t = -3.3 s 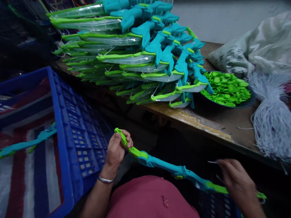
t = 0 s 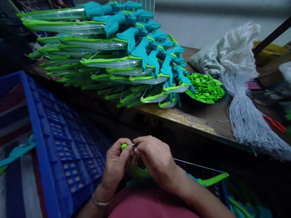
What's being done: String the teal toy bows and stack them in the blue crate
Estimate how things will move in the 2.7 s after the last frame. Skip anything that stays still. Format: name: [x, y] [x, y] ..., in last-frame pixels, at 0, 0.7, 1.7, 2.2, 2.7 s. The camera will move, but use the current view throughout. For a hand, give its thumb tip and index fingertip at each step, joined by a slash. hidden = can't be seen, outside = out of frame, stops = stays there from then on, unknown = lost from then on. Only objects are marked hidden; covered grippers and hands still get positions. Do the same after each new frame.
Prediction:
white bow string: [182, 161] [184, 166] [194, 168] [183, 165] [182, 163]
left hand: [131, 145]/[132, 148] [130, 150]/[133, 153] [137, 147]/[136, 151] [135, 145]/[134, 152] [136, 144]/[134, 153]
right hand: [139, 150]/[137, 154] [129, 153]/[138, 154] [140, 149]/[141, 155] stops

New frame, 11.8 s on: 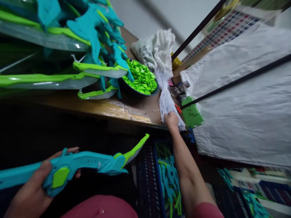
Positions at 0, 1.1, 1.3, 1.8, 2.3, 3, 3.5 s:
teal and green toy bow: [64, 170] [98, 217] outside outside [62, 204] [46, 196] [50, 194]
white bow string: hidden [110, 181] [112, 186] [130, 167] [150, 197] [115, 170] [115, 170]
left hand: [51, 157]/[64, 152] outside/[114, 189] outside/[120, 199] outside/[107, 203] [62, 197]/[75, 171] [51, 188]/[51, 168] [53, 185]/[56, 166]
right hand: [166, 115]/[167, 115] [118, 186]/[116, 196] [111, 175]/[105, 172] [166, 124]/[165, 122] [222, 154]/[227, 151] [140, 152]/[137, 152] [140, 152]/[137, 153]

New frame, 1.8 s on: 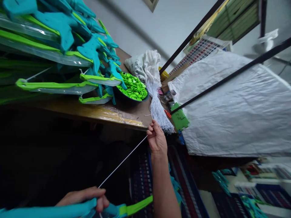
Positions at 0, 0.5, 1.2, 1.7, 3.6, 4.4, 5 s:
teal and green toy bow: [89, 210] [61, 192] [46, 188] [49, 186] [103, 186] [96, 188] [94, 199]
white bow string: [124, 160] [142, 185] [109, 172] [109, 172] [145, 161] [122, 169] [108, 188]
left hand: [93, 202]/[103, 192] [63, 183]/[73, 166] [51, 179]/[50, 164] [54, 176]/[54, 163] outside/[13, 168] [37, 168]/[57, 174] outside/[31, 215]
right hand: [153, 121]/[153, 121] [195, 140]/[198, 137] [134, 153]/[131, 154] [134, 154]/[131, 155] [155, 164]/[154, 165] [85, 159]/[82, 163] [52, 185]/[35, 201]

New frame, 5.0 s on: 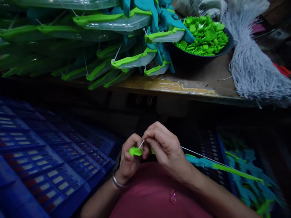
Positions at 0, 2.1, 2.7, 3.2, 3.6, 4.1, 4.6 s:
teal and green toy bow: [184, 159] [201, 147] [183, 150] [183, 151] [183, 150] stops
white bow string: [200, 156] [227, 135] [194, 136] [193, 136] [193, 136] [192, 135] [191, 134]
right hand: [148, 137]/[143, 144] [171, 124]/[161, 129] [146, 133]/[148, 134] [144, 134]/[148, 138] [152, 134]/[146, 136] [150, 129]/[151, 135] [152, 132]/[151, 135]

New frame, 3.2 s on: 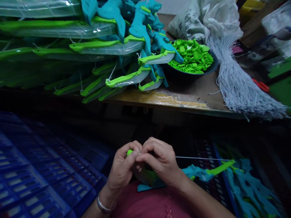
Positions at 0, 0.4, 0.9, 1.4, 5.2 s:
right hand: [137, 155]/[142, 158] [146, 155]/[140, 158] [144, 149]/[145, 155] [147, 151]/[145, 154] unknown

